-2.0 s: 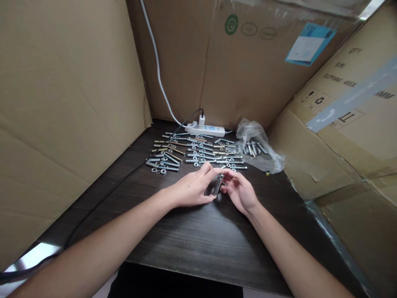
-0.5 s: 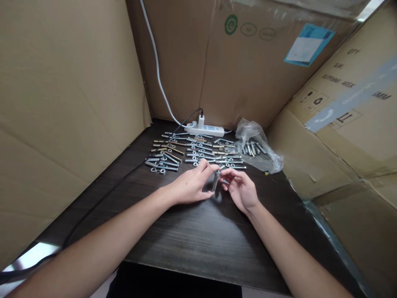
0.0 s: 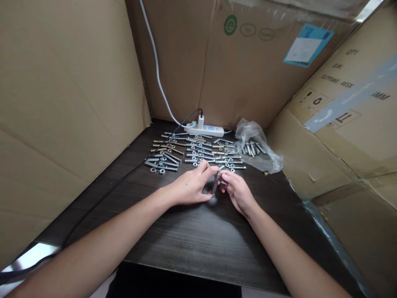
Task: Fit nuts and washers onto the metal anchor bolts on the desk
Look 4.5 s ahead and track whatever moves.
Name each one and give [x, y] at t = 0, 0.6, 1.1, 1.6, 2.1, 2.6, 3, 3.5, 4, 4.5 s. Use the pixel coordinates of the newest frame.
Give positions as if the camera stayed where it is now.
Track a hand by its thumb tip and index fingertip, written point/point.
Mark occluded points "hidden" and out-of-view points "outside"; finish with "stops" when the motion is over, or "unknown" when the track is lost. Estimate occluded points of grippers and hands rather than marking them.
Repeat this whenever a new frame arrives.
assembled silver anchor bolt: [216, 184] [219, 177] [218, 176] [243, 162] [259, 148] hidden hidden hidden hidden hidden
left hand: [210, 195]/[221, 173] [216, 185]/[209, 190] [214, 184]/[207, 187] [210, 178]/[204, 185] [205, 172]/[198, 180] [205, 175]/[201, 182] [206, 177]/[208, 180] [216, 171]/[214, 171] [205, 175]/[205, 174] [210, 173]/[211, 171]
right hand: [223, 176]/[216, 176] [226, 171]/[223, 171] [224, 172]/[221, 170] [237, 161]/[239, 164] [258, 148]/[257, 149] [256, 158]/[253, 157] [244, 169]/[240, 166] [238, 171]/[234, 169] [229, 176]/[225, 175] [223, 176]/[218, 172]

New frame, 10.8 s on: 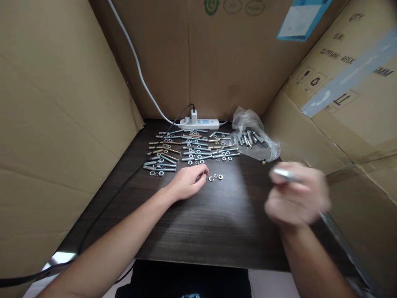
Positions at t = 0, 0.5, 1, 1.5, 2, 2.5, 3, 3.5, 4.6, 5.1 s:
silver sleeve anchor bolt: [286, 175] [212, 177] [211, 177] [213, 175] [202, 169] [207, 166] [205, 169] [210, 177] [206, 174] [208, 178]
flat silver washer: [212, 179] [212, 179] [212, 179] [212, 179] [212, 179] [212, 179] [216, 170] [214, 176] [210, 172] [210, 173]
left hand: [205, 176]/[207, 179] [211, 180]/[206, 185] [211, 178]/[210, 183] [211, 176]/[214, 179] [204, 162]/[205, 165] [208, 162]/[211, 168] [208, 169]/[207, 174] [214, 177]/[213, 185] [212, 169]/[212, 178] [215, 176]/[215, 182]
right hand: [257, 180]/[249, 176] [217, 181]/[217, 188] [214, 185]/[214, 187] [213, 183]/[212, 184] [225, 172]/[219, 169] [214, 181]/[211, 179] [219, 173]/[218, 174] [219, 175]/[215, 174] [218, 175]/[216, 175] [220, 176]/[210, 172]

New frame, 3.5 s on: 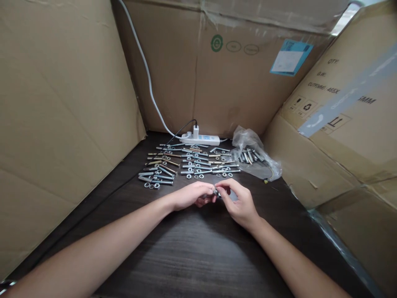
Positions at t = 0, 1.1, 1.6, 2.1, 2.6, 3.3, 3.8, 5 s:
left hand: [215, 192]/[214, 201] [214, 183]/[213, 193] [217, 191]/[216, 199] [214, 183]/[216, 194] [215, 185]/[214, 194] [217, 189]/[215, 197] [217, 189]/[214, 197] [215, 191]/[213, 196]
right hand: [220, 190]/[217, 189] [220, 191]/[217, 191] [222, 192]/[212, 186] [225, 190]/[214, 185] [223, 195]/[219, 191] [220, 194]/[216, 188] [219, 194]/[218, 187] [220, 192]/[223, 199]

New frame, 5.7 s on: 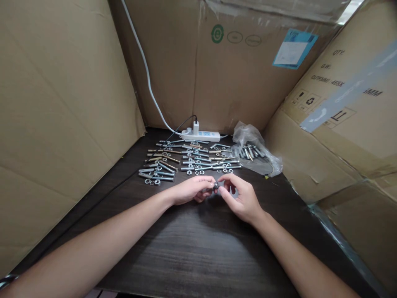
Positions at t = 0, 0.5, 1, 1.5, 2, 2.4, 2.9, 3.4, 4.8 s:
right hand: [222, 189]/[219, 185] [221, 186]/[225, 197] [222, 186]/[228, 200] [217, 191]/[217, 188] [219, 193]/[218, 189] [216, 190]/[220, 195] stops

